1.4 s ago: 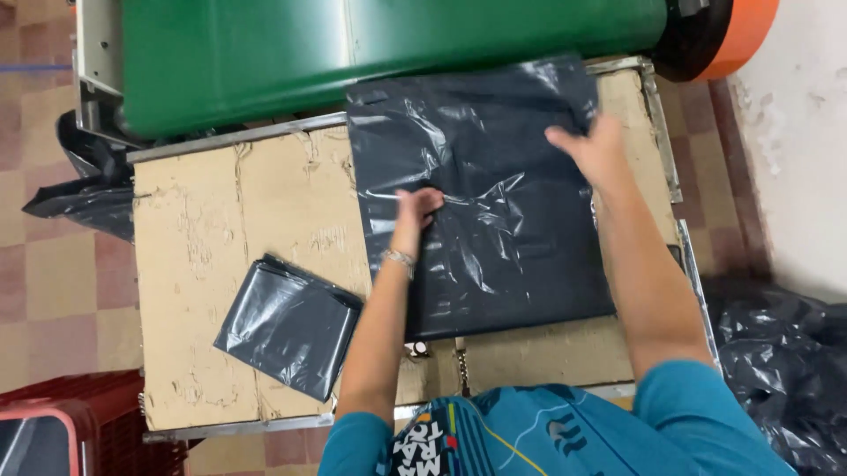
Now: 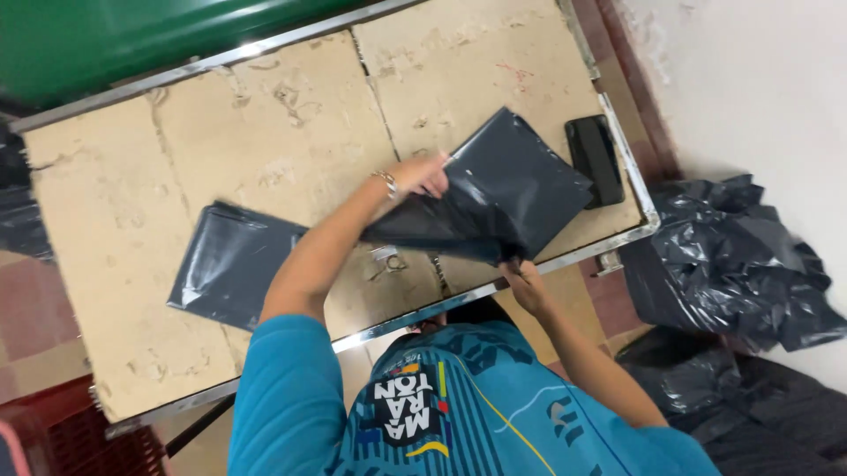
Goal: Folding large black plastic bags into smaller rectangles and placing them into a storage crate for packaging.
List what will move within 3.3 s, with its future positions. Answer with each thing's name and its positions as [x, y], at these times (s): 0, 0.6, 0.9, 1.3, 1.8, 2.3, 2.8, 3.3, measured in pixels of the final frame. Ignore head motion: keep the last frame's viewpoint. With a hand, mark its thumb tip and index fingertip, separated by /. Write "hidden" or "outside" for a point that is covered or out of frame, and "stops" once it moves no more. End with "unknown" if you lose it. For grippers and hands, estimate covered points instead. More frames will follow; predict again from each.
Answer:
black plastic bag stack: [492, 192] [521, 192] [502, 206] [277, 247] [264, 263] [260, 287] outside outside
folded black plastic bag stack: [232, 264] [232, 264] [232, 264] [232, 264] [265, 273] [264, 292] outside outside
left hand: [444, 153]/[449, 189] [475, 161]/[461, 146] [442, 216]/[434, 207] [183, 268]/[168, 270] [202, 252]/[180, 248] [194, 281]/[191, 261] outside outside
right hand: [503, 267]/[492, 251] [531, 238]/[523, 229] [515, 234]/[513, 226] [342, 250]/[340, 225] [303, 269]/[337, 256] [302, 271]/[315, 222] [174, 424]/[158, 413] outside

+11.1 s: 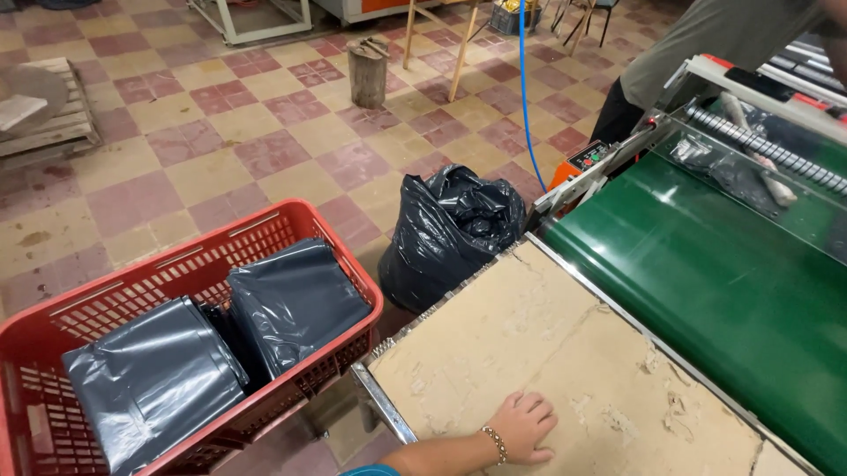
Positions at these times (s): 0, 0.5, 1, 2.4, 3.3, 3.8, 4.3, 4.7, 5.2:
left hand: [552, 455]/[549, 422] [556, 451]/[552, 419] [562, 454]/[565, 420] [562, 457]/[566, 422] [567, 456]/[570, 422] outside outside outside outside

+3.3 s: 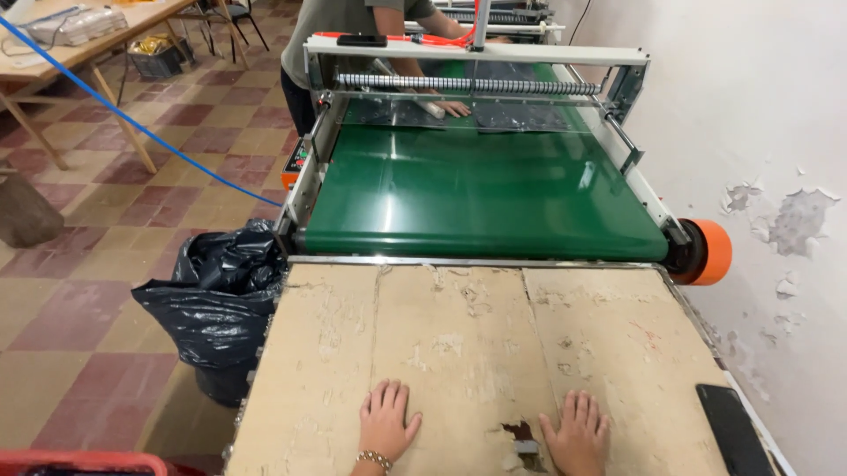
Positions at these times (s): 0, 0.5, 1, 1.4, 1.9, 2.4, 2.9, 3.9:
left hand: [420, 413]/[406, 385] [469, 434]/[453, 405] outside/[516, 443] outside outside outside outside/[556, 448] [500, 434]/[476, 411]
right hand: [540, 417]/[572, 392] [538, 429]/[562, 399] outside/[541, 444] outside/[601, 454] [676, 442]/[578, 401] [587, 472]/[545, 443] [592, 422]/[567, 398] [556, 446]/[564, 397]

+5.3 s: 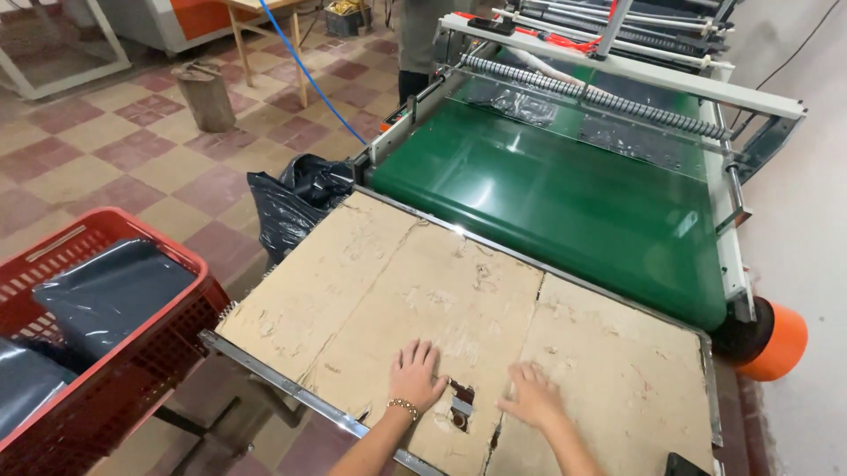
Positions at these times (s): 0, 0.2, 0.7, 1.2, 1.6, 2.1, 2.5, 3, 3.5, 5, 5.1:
left hand: [447, 376]/[437, 351] [446, 374]/[437, 349] [449, 376]/[440, 347] [448, 379]/[440, 350] [447, 380]/[439, 350] [436, 380]/[432, 349] [398, 323]/[395, 321] [397, 327]/[390, 321] [397, 325]/[391, 321] [398, 327]/[388, 322] [398, 335]/[389, 323]
right hand: [496, 402]/[510, 366] [491, 404]/[510, 371] [495, 404]/[515, 373] [498, 401]/[520, 375] [501, 396]/[529, 375] [487, 395]/[528, 371] [486, 389]/[526, 372] [480, 381]/[524, 370] [482, 380]/[525, 370] [478, 379]/[522, 367] [469, 381]/[515, 360]

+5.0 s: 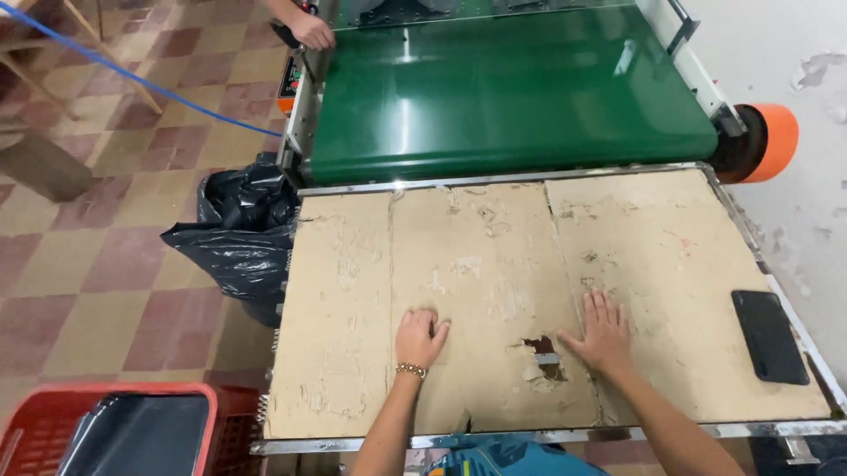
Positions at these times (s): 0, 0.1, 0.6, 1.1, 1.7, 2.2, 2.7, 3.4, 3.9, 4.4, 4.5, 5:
black plastic bag stack: [408, 11] [408, 11] [408, 11] [408, 11] [408, 11] [408, 11] [408, 11] [408, 11] [408, 11] [408, 11] [408, 11] [401, 129]
black plastic bag stack: [545, 4] [545, 4] [545, 4] [545, 4] [545, 4] [545, 4] [545, 4] [545, 4] [545, 4] [545, 4] [545, 4] [591, 121]
left hand: [449, 324]/[435, 324] [454, 332]/[436, 324] [522, 396]/[522, 363] [533, 405]/[551, 376] [430, 317]/[416, 295] [432, 323]/[423, 310] [433, 322]/[425, 308] [432, 321]/[425, 309] [436, 273]/[423, 263] [417, 200]/[418, 206] [412, 189]/[417, 196] [379, 185]/[396, 190]
right hand: [553, 331]/[584, 295] [547, 338]/[575, 292] [453, 376]/[449, 384] [462, 276]/[450, 266] [571, 316]/[599, 287] [568, 327]/[594, 294] [572, 325]/[597, 293] [571, 325]/[595, 295] [575, 283]/[596, 267] [579, 202]/[584, 204] [578, 190]/[581, 194] [577, 180]/[572, 188]

